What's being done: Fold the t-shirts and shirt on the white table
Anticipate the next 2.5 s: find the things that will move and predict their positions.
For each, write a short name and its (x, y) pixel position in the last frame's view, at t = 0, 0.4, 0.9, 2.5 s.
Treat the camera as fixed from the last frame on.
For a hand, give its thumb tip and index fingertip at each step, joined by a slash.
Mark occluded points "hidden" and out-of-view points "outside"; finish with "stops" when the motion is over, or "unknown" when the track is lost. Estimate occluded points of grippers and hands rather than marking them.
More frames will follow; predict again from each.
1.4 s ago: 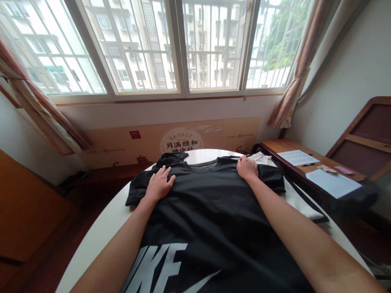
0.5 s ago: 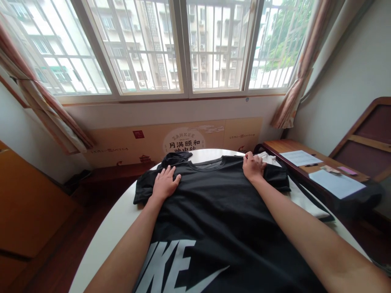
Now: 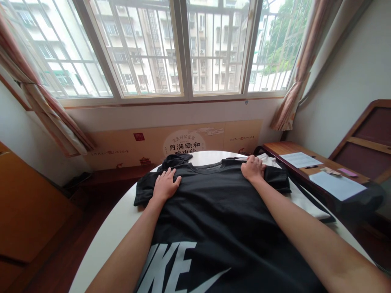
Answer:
right hand: (246, 163)/(248, 160) (249, 163)/(247, 160) (248, 163)/(247, 161) (269, 159)/(266, 157)

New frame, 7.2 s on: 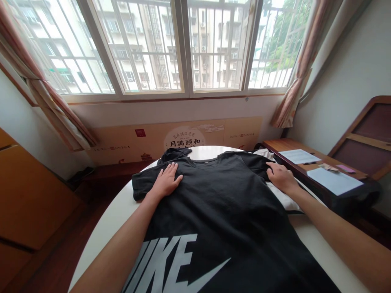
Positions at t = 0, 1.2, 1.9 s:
right hand: (269, 169)/(267, 164) (274, 166)/(274, 157) (257, 165)/(258, 158)

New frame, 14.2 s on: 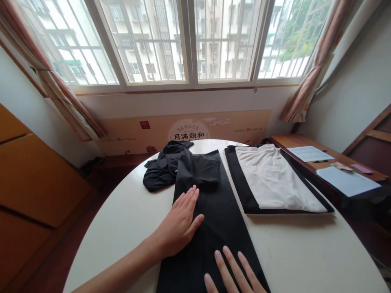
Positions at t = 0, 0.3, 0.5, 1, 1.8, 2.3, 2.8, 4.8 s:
black Nike t-shirt: (211, 228) (211, 228) (210, 227) (210, 226) (212, 224) (213, 224) (212, 221) (212, 220)
left hand: (202, 214)/(203, 191) (191, 202)/(191, 188) (196, 213)/(196, 193) unknown
right hand: outside/(201, 274) (219, 203)/(216, 191) (215, 164)/(217, 161) (212, 159)/(213, 159) (214, 154)/(214, 154) (191, 167)/(181, 165) (187, 162)/(181, 160) (180, 168)/(182, 157)

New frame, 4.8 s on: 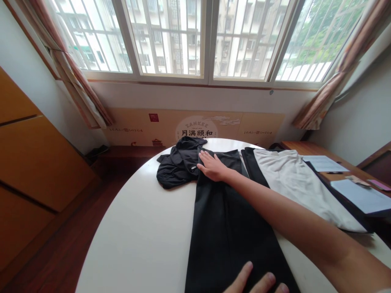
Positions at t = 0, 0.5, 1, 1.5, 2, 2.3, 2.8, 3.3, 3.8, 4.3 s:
black Nike t-shirt: (230, 224) (231, 226) (231, 233) (231, 233) (231, 233) (233, 236) (232, 219) (238, 246) (238, 233) (231, 220)
right hand: (197, 165)/(198, 154) (205, 154)/(205, 146) (223, 167)/(224, 157) (246, 237)/(229, 211) (254, 279)/(232, 244) (267, 256)/(248, 250) (261, 223)/(251, 214) outside/(260, 261) (262, 173)/(258, 172) (236, 216)/(227, 193)

